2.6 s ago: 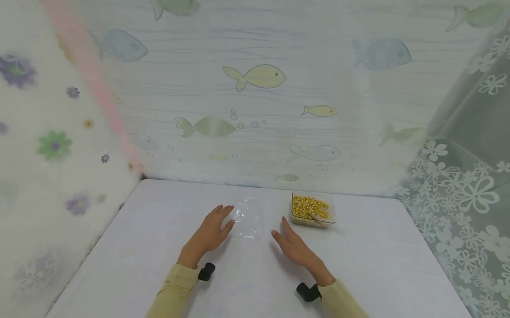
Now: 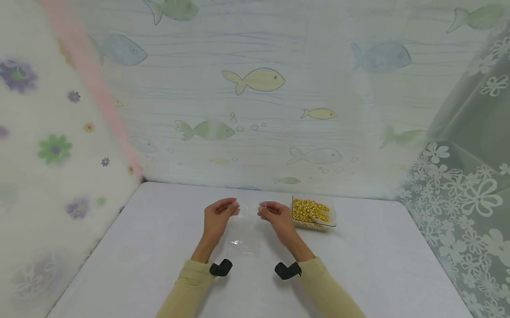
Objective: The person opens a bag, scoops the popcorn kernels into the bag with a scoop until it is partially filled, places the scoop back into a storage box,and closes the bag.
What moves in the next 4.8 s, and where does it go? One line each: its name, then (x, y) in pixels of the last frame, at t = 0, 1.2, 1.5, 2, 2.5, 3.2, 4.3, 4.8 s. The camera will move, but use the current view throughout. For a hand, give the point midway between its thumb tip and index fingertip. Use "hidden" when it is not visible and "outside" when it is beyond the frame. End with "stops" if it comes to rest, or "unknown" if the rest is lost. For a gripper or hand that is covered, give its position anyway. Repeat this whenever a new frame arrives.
small clear plastic bag: (245, 231) (256, 234) (258, 232) (262, 228) stops
left hand: (234, 203) (247, 211) (248, 207) (256, 206) (255, 208) (254, 211) (251, 212) (252, 216)
right hand: (258, 207) (265, 220) (268, 221) (269, 220) (265, 225) (264, 227) (267, 223) (269, 218)

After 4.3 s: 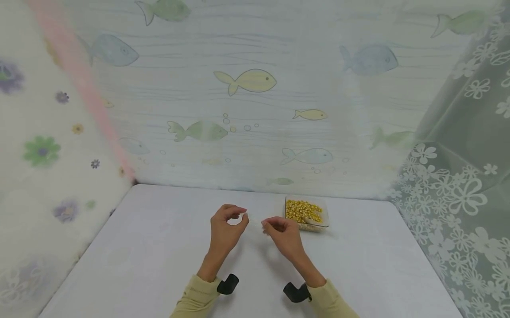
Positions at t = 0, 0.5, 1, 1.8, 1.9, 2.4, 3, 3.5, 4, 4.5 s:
small clear plastic bag: (254, 230) (255, 226) (254, 223) (253, 217) (253, 215) (252, 206) (254, 210) (254, 211) (254, 217) (256, 218)
right hand: (260, 224) (263, 220) (261, 221) (262, 215) (263, 215) (263, 211) (262, 211) (263, 209) (259, 212) (261, 213)

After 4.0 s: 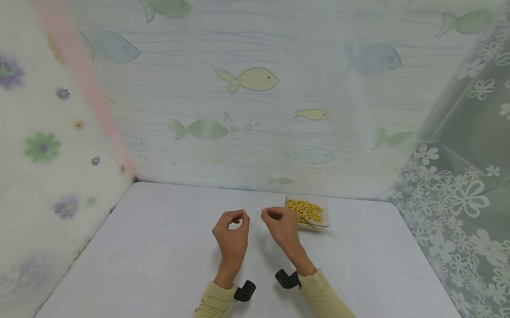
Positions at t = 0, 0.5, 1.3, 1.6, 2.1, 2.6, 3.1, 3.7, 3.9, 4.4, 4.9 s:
small clear plastic bag: (253, 216) (256, 217) (257, 226) (254, 228) (257, 231) (253, 233) stops
left hand: (243, 213) (248, 213) (247, 220) (242, 221) (242, 223) stops
right hand: (259, 211) (261, 212) (263, 220) (260, 220) (266, 217) (294, 218) (339, 224) (343, 232) (331, 233) (322, 227) (319, 225)

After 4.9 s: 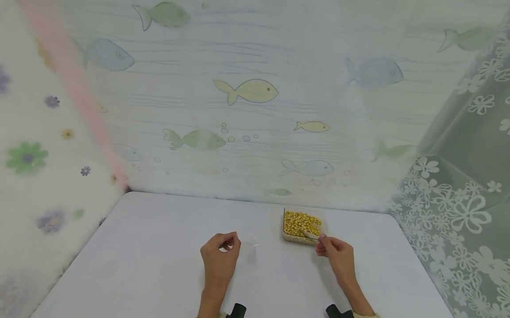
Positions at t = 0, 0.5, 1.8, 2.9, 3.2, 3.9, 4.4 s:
translucent plastic scoop: (312, 235) (313, 235) (315, 230) (321, 223) (316, 222) stops
right hand: (317, 236) (327, 240) (332, 217) (343, 214) (336, 219) (336, 222) (334, 223)

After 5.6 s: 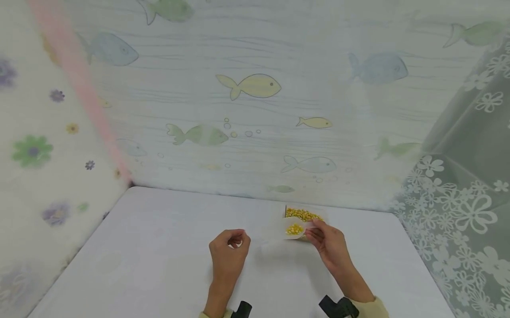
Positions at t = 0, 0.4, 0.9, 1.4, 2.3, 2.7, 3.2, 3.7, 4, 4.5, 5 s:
translucent plastic scoop: (290, 229) (280, 229) (276, 229) (278, 228) (313, 222) (320, 225) (317, 226) (316, 222) (314, 221) (311, 217) (308, 220)
right hand: (310, 220) (301, 217) (298, 217) (302, 216) (336, 216) (341, 218) (337, 220) (337, 223) (335, 223) (333, 221) (329, 223)

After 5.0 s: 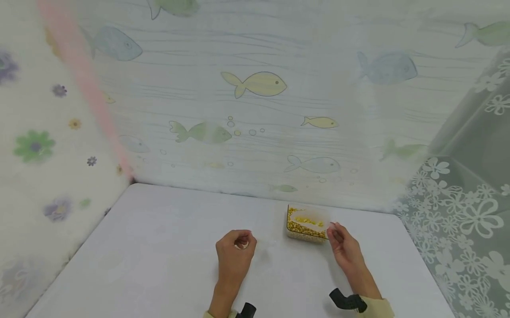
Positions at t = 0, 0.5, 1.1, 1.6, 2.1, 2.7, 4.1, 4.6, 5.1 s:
translucent plastic scoop: (311, 220) (303, 225) (282, 232) (278, 233) (278, 235) (272, 236) (297, 229) (316, 223) (319, 225)
right hand: (332, 223) (325, 226) (306, 229) (303, 228) (301, 228) (295, 225) (320, 224) (340, 221) (341, 220)

